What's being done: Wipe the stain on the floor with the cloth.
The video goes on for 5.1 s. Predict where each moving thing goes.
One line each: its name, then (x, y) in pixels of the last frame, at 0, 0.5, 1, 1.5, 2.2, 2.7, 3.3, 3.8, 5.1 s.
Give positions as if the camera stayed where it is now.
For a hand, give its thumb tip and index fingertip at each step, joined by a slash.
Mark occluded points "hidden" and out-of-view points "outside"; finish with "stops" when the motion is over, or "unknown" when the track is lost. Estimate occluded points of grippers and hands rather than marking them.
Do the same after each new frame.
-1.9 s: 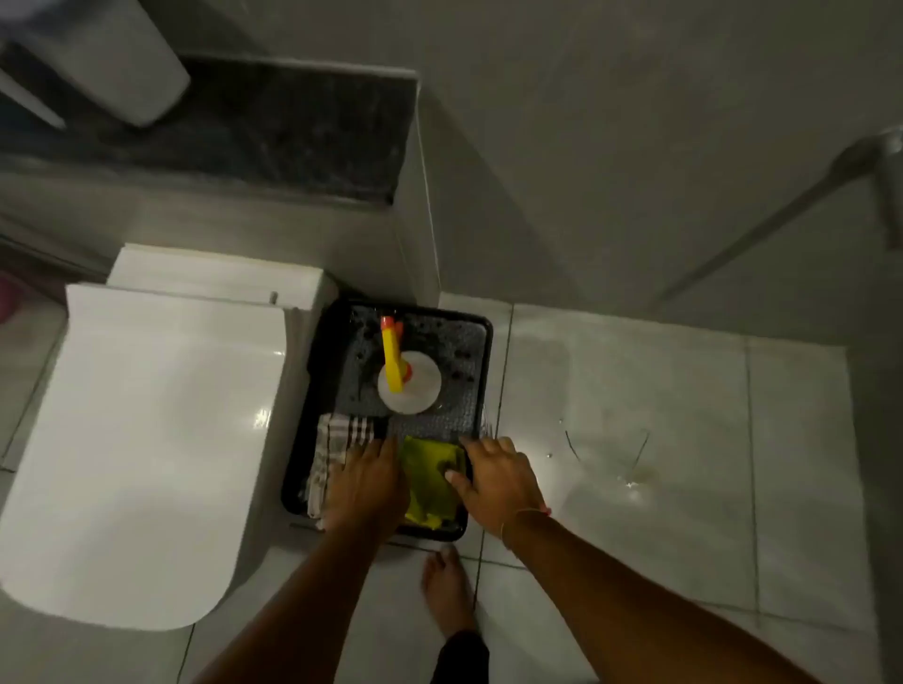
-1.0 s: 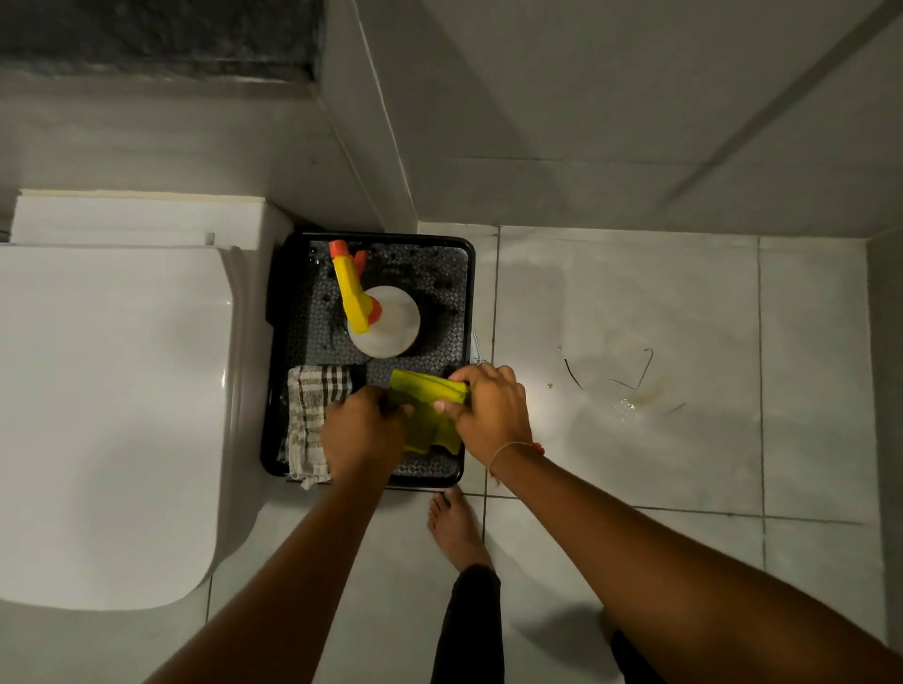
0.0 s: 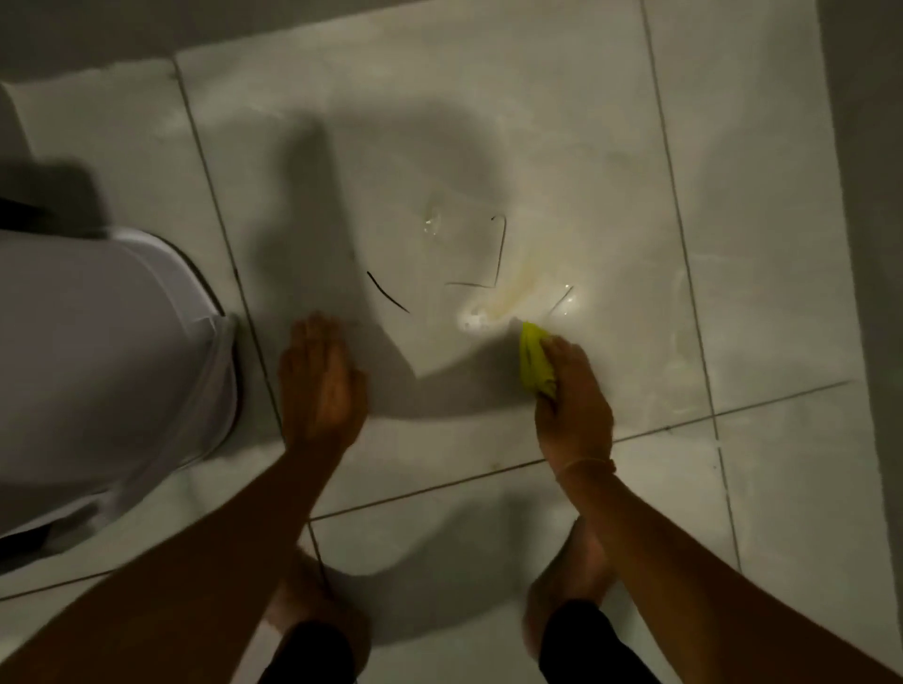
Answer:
yellow cloth: (538, 360) (531, 394) (541, 383) (496, 419) (632, 244) (570, 239) (618, 121) (531, 166) (547, 288)
left hand: (354, 371)/(325, 325) (352, 344)/(316, 305) (354, 341)/(318, 303) (356, 338)/(317, 300) (353, 339)/(316, 301) (352, 341)/(314, 305) (351, 343)/(316, 307) (354, 340)/(318, 305) (352, 347)/(324, 304)
right hand: (545, 389)/(550, 338) (528, 444)/(505, 386) (520, 436)/(505, 376) (509, 461)/(465, 423) (588, 281)/(607, 229) (559, 283)/(542, 235) (584, 141)/(599, 99) (527, 219)/(504, 171) (548, 332)/(521, 283)

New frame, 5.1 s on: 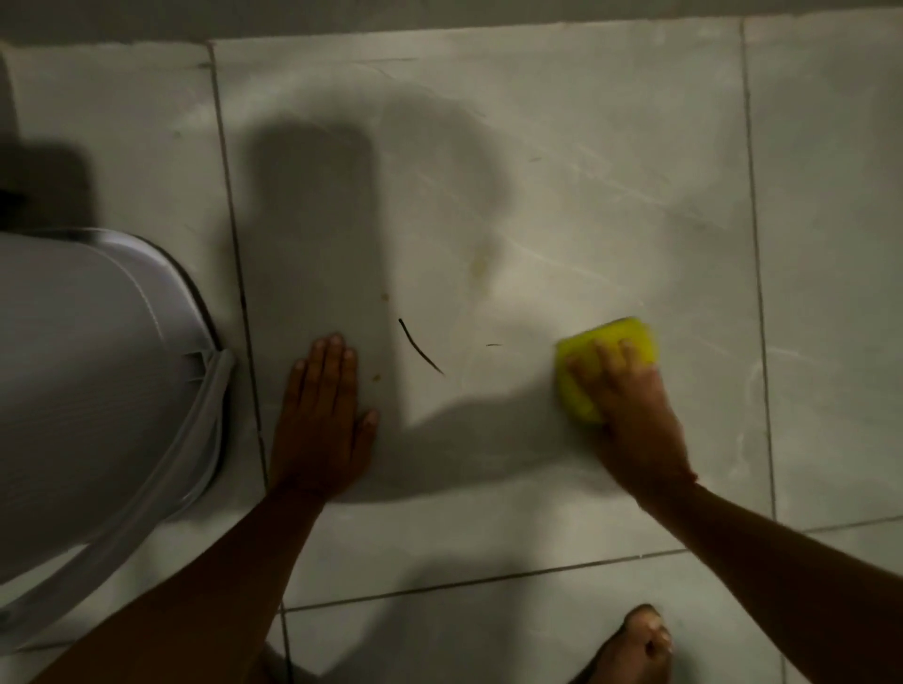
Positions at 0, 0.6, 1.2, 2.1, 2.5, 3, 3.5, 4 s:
yellow cloth: (604, 367) (516, 230) (462, 279) (435, 297) (453, 355) (435, 374) (603, 307) (651, 292)
right hand: (601, 418)/(576, 358) (499, 291)/(478, 227) (485, 334)/(434, 286) (432, 363)/(392, 307) (460, 416)/(417, 370) (454, 417)/(412, 403) (576, 352)/(571, 289) (602, 324)/(627, 266)

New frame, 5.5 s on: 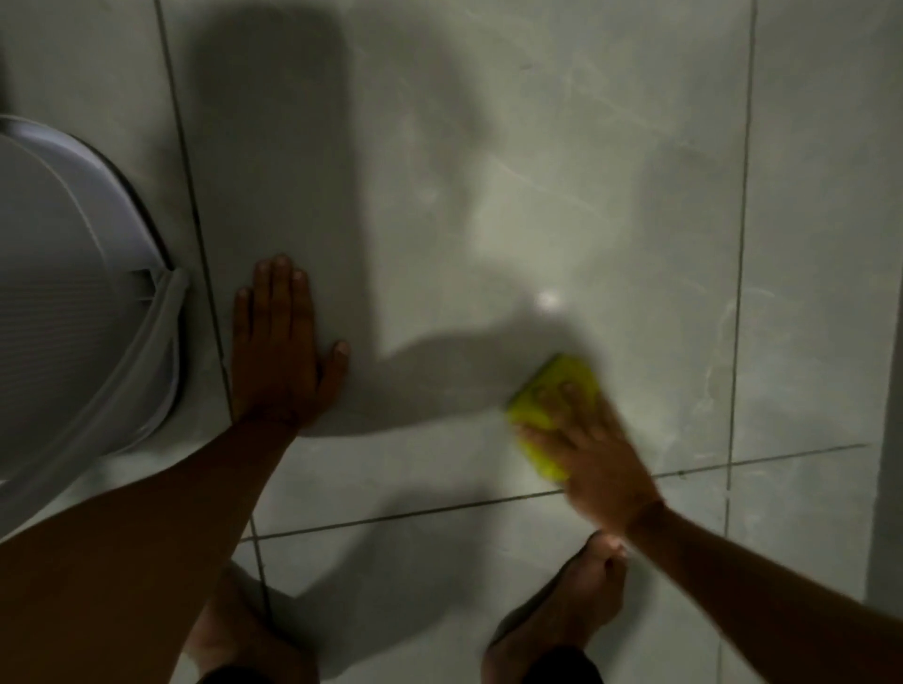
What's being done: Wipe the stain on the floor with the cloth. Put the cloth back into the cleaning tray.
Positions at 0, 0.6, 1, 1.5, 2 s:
yellow cloth: (555, 412) (559, 381) (590, 427) hidden hidden
left hand: (340, 336)/(296, 269) (342, 337)/(298, 269) (402, 361)/(412, 327) unknown
right hand: (560, 463)/(516, 416) (564, 437)/(525, 387) (595, 434)/(566, 389) unknown

